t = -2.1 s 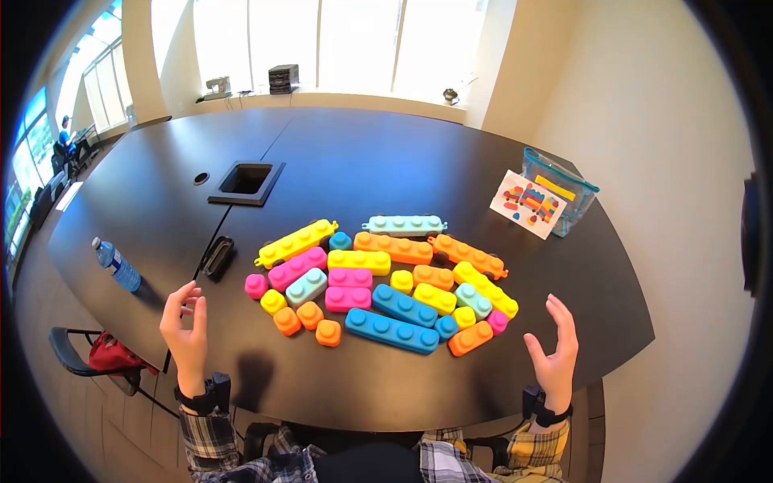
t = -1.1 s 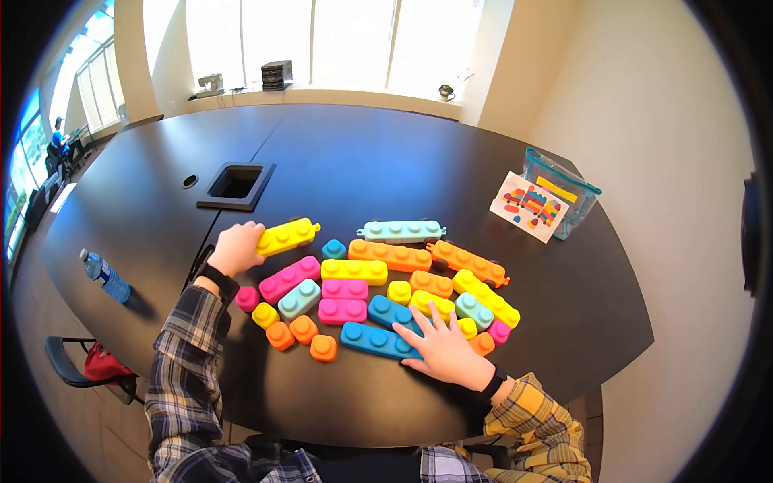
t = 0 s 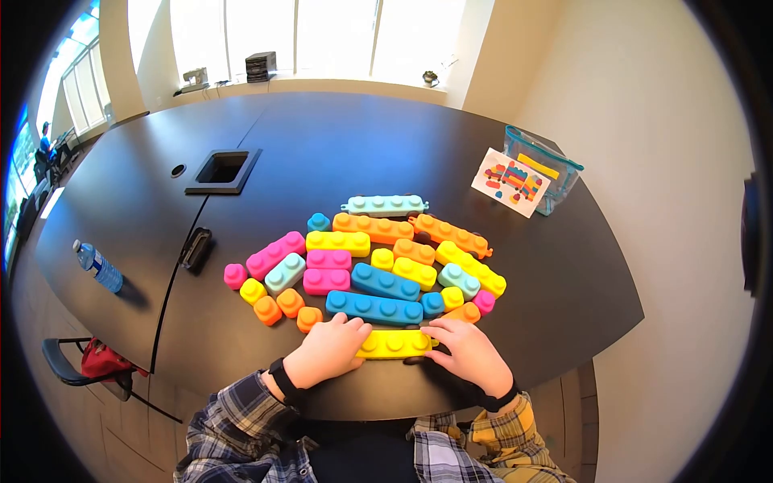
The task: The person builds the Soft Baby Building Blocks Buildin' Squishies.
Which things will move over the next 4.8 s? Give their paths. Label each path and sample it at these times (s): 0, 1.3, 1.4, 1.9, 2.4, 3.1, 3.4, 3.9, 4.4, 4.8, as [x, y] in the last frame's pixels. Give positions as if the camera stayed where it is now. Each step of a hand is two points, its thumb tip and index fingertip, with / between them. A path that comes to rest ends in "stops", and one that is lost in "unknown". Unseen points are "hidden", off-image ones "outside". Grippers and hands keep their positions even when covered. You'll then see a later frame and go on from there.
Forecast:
yellow wheeled base block: [389, 344] [378, 334] [380, 334] [377, 335] [379, 334] [381, 335] [382, 333] [376, 334] stops
pink single-stud block: [236, 275] [236, 275] [236, 275] [234, 277] [330, 327] [341, 331] [342, 331] [335, 330] stops
left hand: [357, 358]/[362, 331] [324, 343]/[334, 307] [287, 320]/[283, 279] [231, 288]/[232, 262] [329, 339]/[329, 308] [337, 346]/[343, 318] [331, 346]/[341, 319] [328, 344]/[333, 321] [257, 266]/[252, 254] [254, 257]/[248, 244]
right hand: [428, 350]/[425, 328] [426, 339]/[421, 319] [429, 340]/[426, 318] [429, 338]/[424, 322] [427, 338]/[421, 321] [427, 336]/[418, 320] [429, 340]/[422, 325] [418, 346]/[413, 332] [417, 347]/[413, 331] [427, 337]/[426, 306]

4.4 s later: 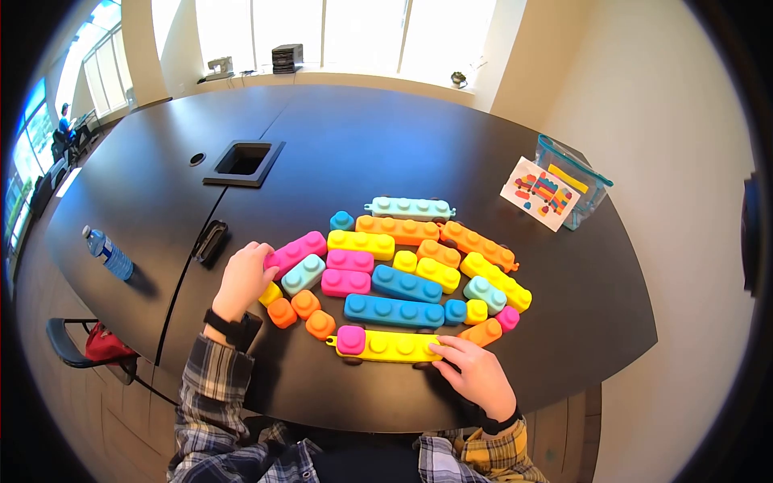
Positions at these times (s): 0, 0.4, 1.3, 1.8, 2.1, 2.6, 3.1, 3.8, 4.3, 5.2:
pink three-stud block: [296, 254] [296, 240] [402, 341] stops
yellow single-stud block: [269, 293] [269, 293] [269, 293] [269, 293] [269, 293] [269, 293] [269, 293] [268, 293] [355, 329] [370, 335]
left hand: [274, 265]/[270, 252] [272, 257]/[266, 243] [348, 351]/[352, 326] [349, 349]/[354, 328] [349, 349]/[354, 328] [348, 349]/[350, 329] [348, 349]/[350, 329] [260, 300]/[272, 279] [357, 348]/[356, 312] [370, 352]/[372, 320]
right hand: [436, 362]/[433, 345] [447, 353]/[450, 322] [424, 356]/[421, 327] [421, 357]/[414, 333] [424, 361]/[420, 334] [434, 353]/[438, 330] [434, 354]/[439, 331] [432, 355]/[437, 331] [429, 357]/[431, 329] [424, 355]/[427, 328]

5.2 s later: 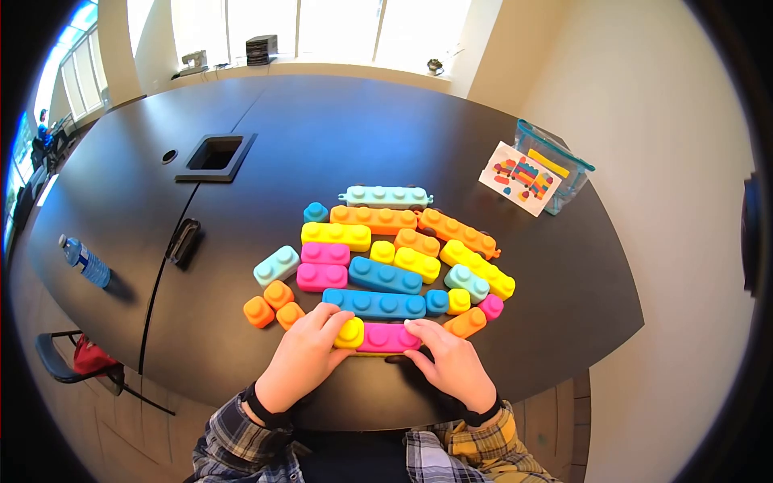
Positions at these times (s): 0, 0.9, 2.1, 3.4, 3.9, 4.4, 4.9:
yellow wheeled base block: [372, 354] [360, 354] [364, 355] [369, 355] [366, 354] [357, 355] [370, 356]
pink three-stud block: [384, 337] [380, 338] [368, 348] [373, 351] hidden hidden hidden
light blue two-stud block: [277, 266] [278, 263] [400, 330] [397, 334] stops
orange single-stud block: [258, 312] [258, 312] [258, 312] [258, 312] [258, 312] [260, 310] [362, 323]
left hand: [351, 348]/[350, 315] [265, 276]/[258, 264] [328, 347]/[337, 309] [331, 348]/[338, 311] [329, 347]/[336, 309] [261, 322]/[255, 289] [352, 338]/[368, 290]

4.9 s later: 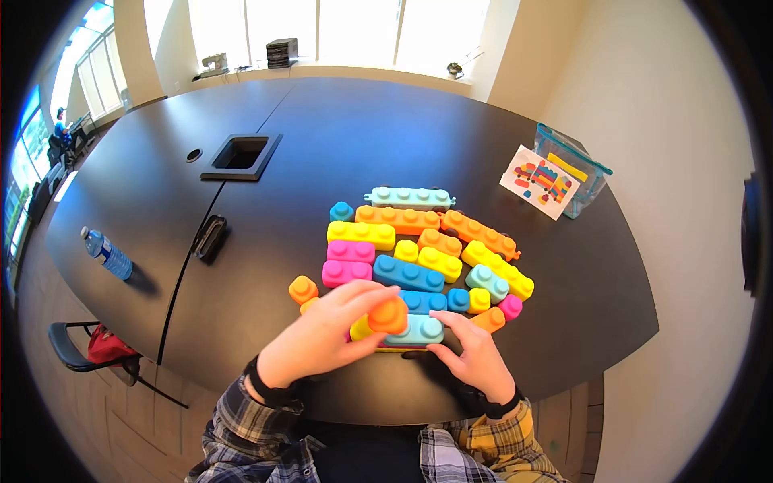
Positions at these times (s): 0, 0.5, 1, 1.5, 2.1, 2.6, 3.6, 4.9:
yellow wheeled base block: [393, 350] [403, 350] [390, 349] [378, 349] [404, 351] [388, 350] [387, 349] [289, 242]
yellow single-stud block: [360, 328] [360, 328] [360, 328] [360, 328] [360, 328] [368, 327] [368, 328] [267, 224]
light blue two-stud block: [415, 330] [423, 331] [423, 331] [422, 331] [415, 342] [415, 342] [412, 344] [301, 218]
orange single-stud block: [388, 316] [402, 325] [400, 325] [400, 325] [400, 325] [400, 325] [403, 325] [286, 204]
orange single-stud block: [303, 290] [303, 290] [304, 290] [298, 282] [426, 303] [436, 325] [436, 326] [310, 194]
left hand: [377, 330]/[394, 284] [394, 341]/[417, 299] [292, 292]/[310, 268] [293, 290]/[297, 265] [407, 332]/[419, 281] [363, 340]/[370, 311] [362, 345]/[362, 309] [276, 248]/[259, 222]

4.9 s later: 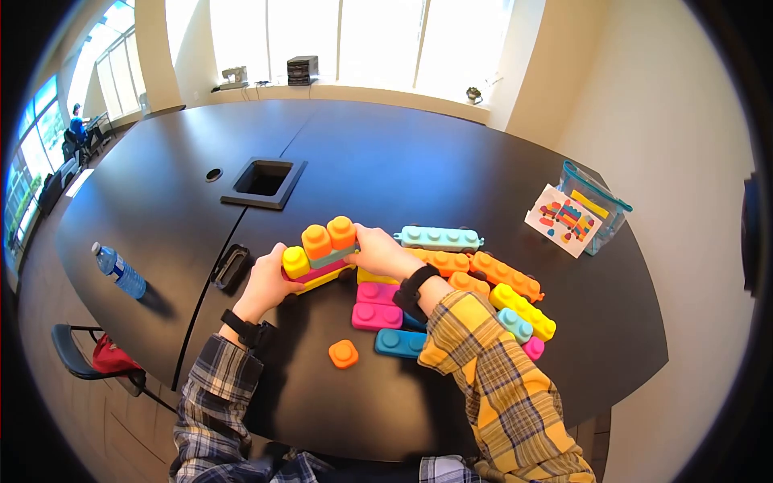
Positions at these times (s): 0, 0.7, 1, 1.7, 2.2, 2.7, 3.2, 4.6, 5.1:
pink three-stud block: [319, 273] [336, 278] stops
light blue wheeled base block: [438, 238] [436, 238] [442, 222] [419, 377] [422, 379] [424, 379] [429, 380] [433, 390] [433, 395]
orange four-stud block: [440, 261] [440, 261] [440, 261] [440, 261] [440, 261] [440, 261] [431, 262] [436, 367] [432, 379]
left hand: [302, 284]/[285, 257] [304, 273]/[288, 238] [317, 300]/[310, 280] [387, 395]/[392, 359] [386, 392]/[393, 362] [381, 385]/[392, 361] [385, 387]/[397, 362] [393, 377]/[400, 342] [395, 389]/[394, 362]
right hand: [343, 255]/[347, 232] [455, 247]/[446, 228] [464, 240]/[463, 215] [445, 392]/[441, 361] [448, 393]/[447, 369] [464, 387]/[466, 369] [471, 261]/[474, 250] [481, 371]/[487, 353] [472, 384]/[477, 366]

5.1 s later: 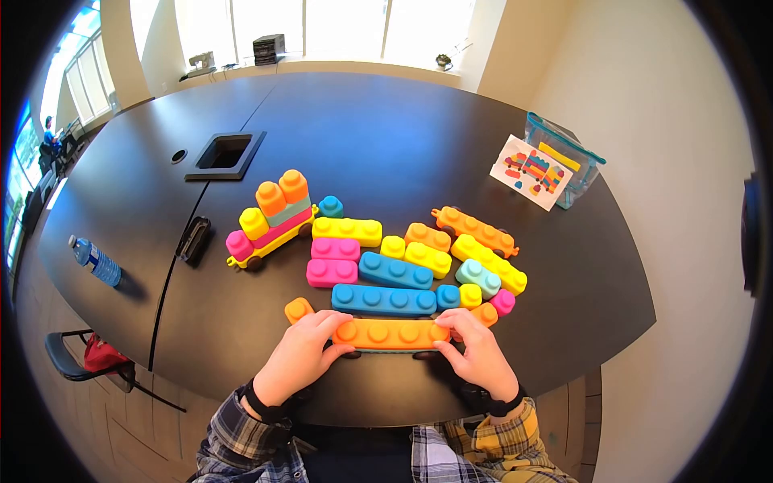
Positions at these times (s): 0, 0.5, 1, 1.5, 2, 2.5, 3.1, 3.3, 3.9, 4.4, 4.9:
teal single-stud block: [330, 206] [330, 206] [330, 206] [330, 206] [340, 205] [352, 203] [337, 328] stops
left hand: [352, 347]/[349, 317] [342, 344]/[337, 315] [343, 345]/[339, 313] [323, 322]/[323, 295] [335, 198]/[336, 198] [345, 199]/[343, 188] [343, 332]/[341, 314] [339, 328]/[336, 311] [329, 334]/[331, 312] [326, 336]/[329, 316] [330, 340]/[331, 324]

